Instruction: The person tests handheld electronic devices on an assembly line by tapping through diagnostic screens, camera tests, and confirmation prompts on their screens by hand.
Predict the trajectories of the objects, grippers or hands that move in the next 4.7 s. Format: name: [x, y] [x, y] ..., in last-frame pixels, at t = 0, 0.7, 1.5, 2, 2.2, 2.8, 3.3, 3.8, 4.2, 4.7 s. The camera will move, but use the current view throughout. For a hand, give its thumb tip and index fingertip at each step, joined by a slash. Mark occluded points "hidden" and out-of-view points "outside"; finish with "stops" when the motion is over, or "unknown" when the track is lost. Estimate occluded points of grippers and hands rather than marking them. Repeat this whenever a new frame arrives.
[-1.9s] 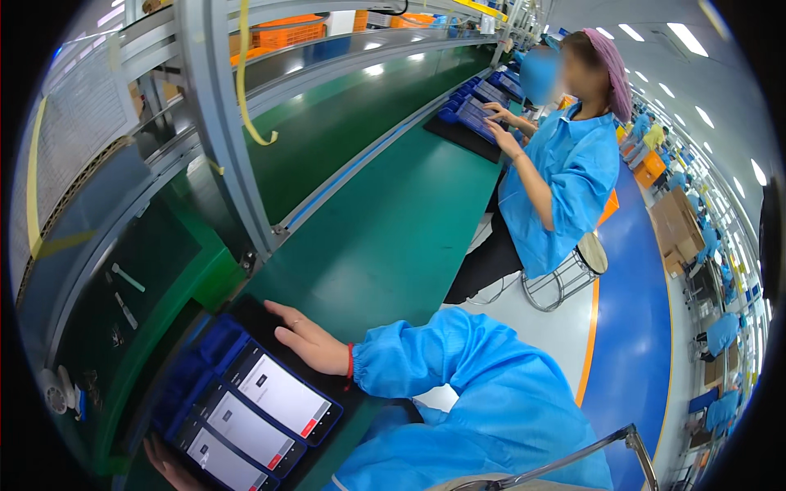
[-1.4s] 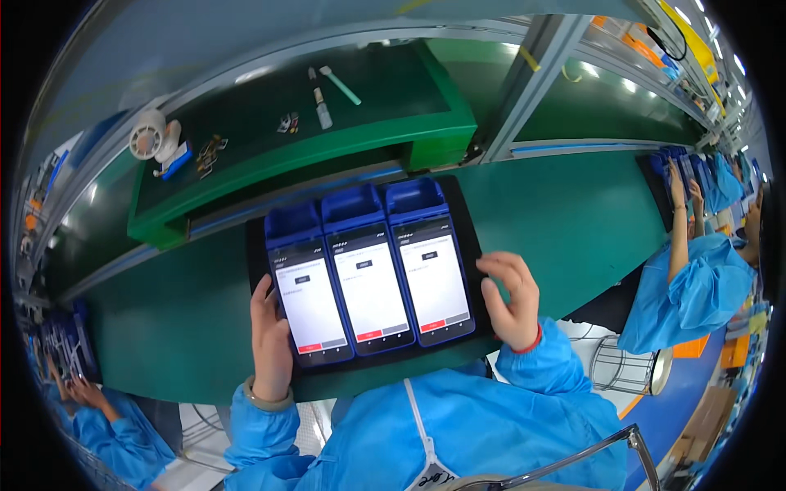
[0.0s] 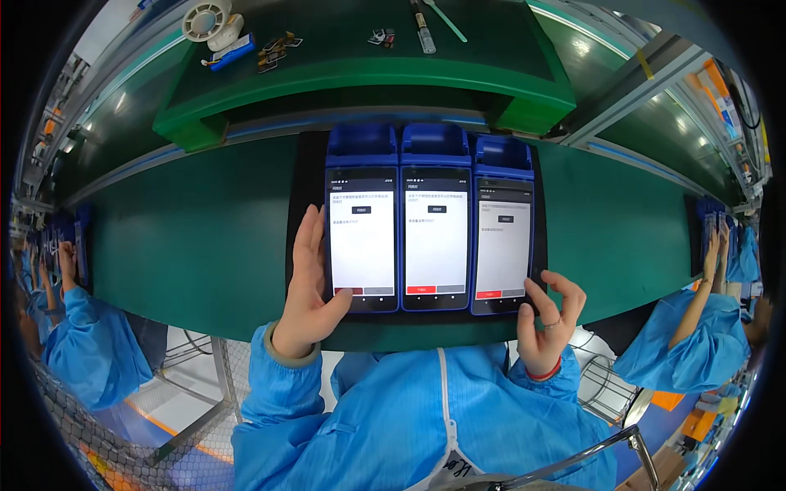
blue handheld terminal: [362, 221] [362, 221] [362, 221] [362, 221] [377, 213] [533, 231] [665, 231] [671, 242] stops
blue handheld terminal: [435, 218] [435, 218] [435, 218] [435, 218] [450, 217] [575, 231] [676, 232] [682, 243] stops
blue handheld terminal: [504, 227] [504, 227] [504, 227] [504, 227] [517, 228] [612, 234] [685, 236] [691, 247] stops
black mat: [424, 226] [424, 226] [424, 226] [418, 225] [421, 222] [533, 226] [657, 228] [669, 241] stops
left hand: [342, 292]/[315, 209] [334, 305]/[308, 207] [343, 305]/[316, 204] [277, 282]/[272, 182] [293, 285]/[301, 172] [453, 223]/[439, 182] [645, 230]/[634, 199] [568, 254]/[590, 226] [408, 209]/[413, 209] [375, 166]/[370, 169]
right hand: [525, 307]/[527, 284] [527, 307]/[537, 287] [427, 327]/[427, 303] [579, 301]/[596, 281] [574, 310]/[589, 295] [557, 338]/[576, 336] [559, 339]/[575, 328] [500, 308]/[507, 296] [313, 308]/[317, 297] [316, 204]/[310, 186]

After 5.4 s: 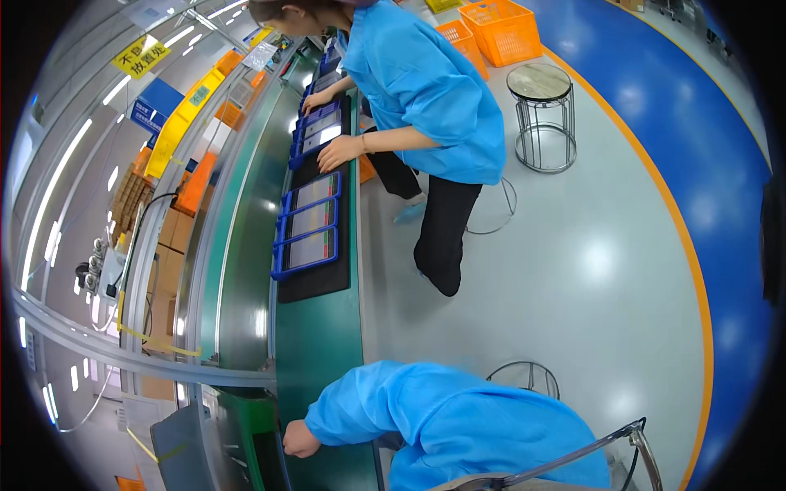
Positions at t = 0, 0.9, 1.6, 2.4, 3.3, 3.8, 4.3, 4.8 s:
left hand: [280, 488]/[280, 487] [296, 456]/[289, 450] [288, 427]/[268, 419] outside outside outside outside outside
right hand: [299, 455]/[298, 451] [293, 402]/[293, 403] [293, 401]/[287, 400] [320, 390]/[322, 388] [344, 394]/[349, 392] [343, 392]/[355, 391] stops

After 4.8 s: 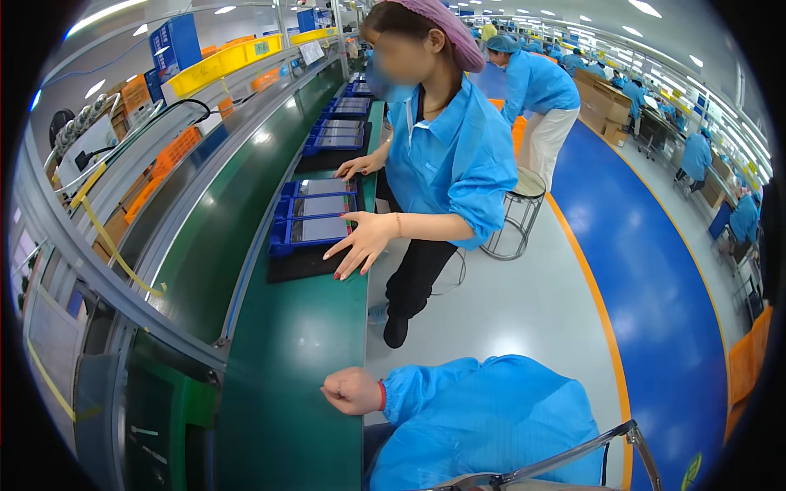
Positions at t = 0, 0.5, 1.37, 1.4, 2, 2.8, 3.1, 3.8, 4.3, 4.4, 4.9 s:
blue handheld terminal: hidden hidden hidden hidden [234, 444] [290, 458] [292, 458] [290, 469] stops
left hand: outside outside outside outside [284, 458]/[278, 444] unknown
right hand: [323, 392]/[342, 394] [321, 393]/[330, 393] [320, 398]/[329, 396] [320, 398]/[329, 396] [318, 396]/[327, 392] [260, 419]/[254, 408] [258, 431]/[248, 414] outside outside outside outside

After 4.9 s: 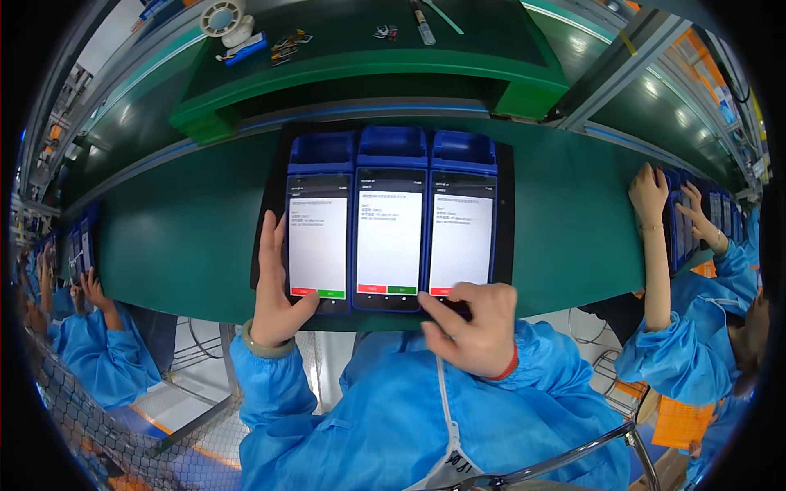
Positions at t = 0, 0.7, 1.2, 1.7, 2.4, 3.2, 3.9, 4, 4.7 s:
black mat: [387, 218] [396, 222] [506, 247] [506, 247] [425, 217] [432, 209] stops
left hand: [311, 293]/[271, 211] [267, 248]/[247, 198] [262, 240]/[253, 211] [254, 232]/[247, 198] [304, 193]/[305, 163] [374, 294]/[315, 218] [352, 296]/[303, 219] stops
right hand: [439, 323]/[433, 298] [479, 323]/[512, 267] [618, 445]/[685, 345] unknown

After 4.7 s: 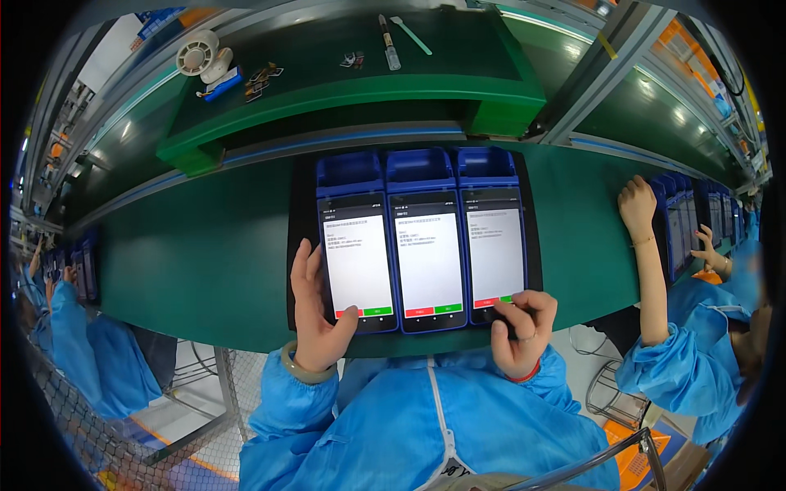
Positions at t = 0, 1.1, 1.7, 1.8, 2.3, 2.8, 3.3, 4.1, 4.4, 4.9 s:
right hand: [496, 319]/[501, 303] [508, 290]/[529, 267] [504, 288]/[518, 265] [504, 287]/[519, 264] [510, 286]/[523, 264] [515, 277]/[529, 255] [511, 269]/[528, 246] [508, 268]/[520, 245] stops

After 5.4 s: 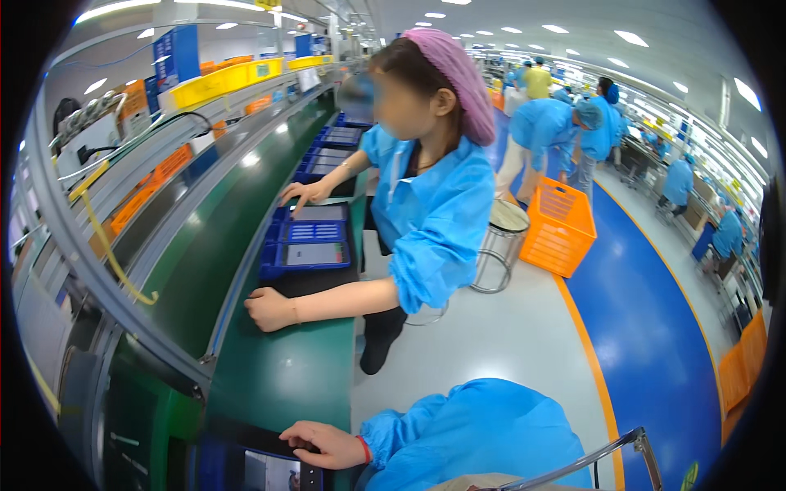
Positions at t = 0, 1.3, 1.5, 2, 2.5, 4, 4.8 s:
right hand: [300, 452]/[283, 437] [296, 450]/[281, 432] [293, 448]/[278, 429] [281, 444]/[266, 425] [289, 447]/[273, 428] [355, 484]/[329, 484] [327, 454]/[304, 440]

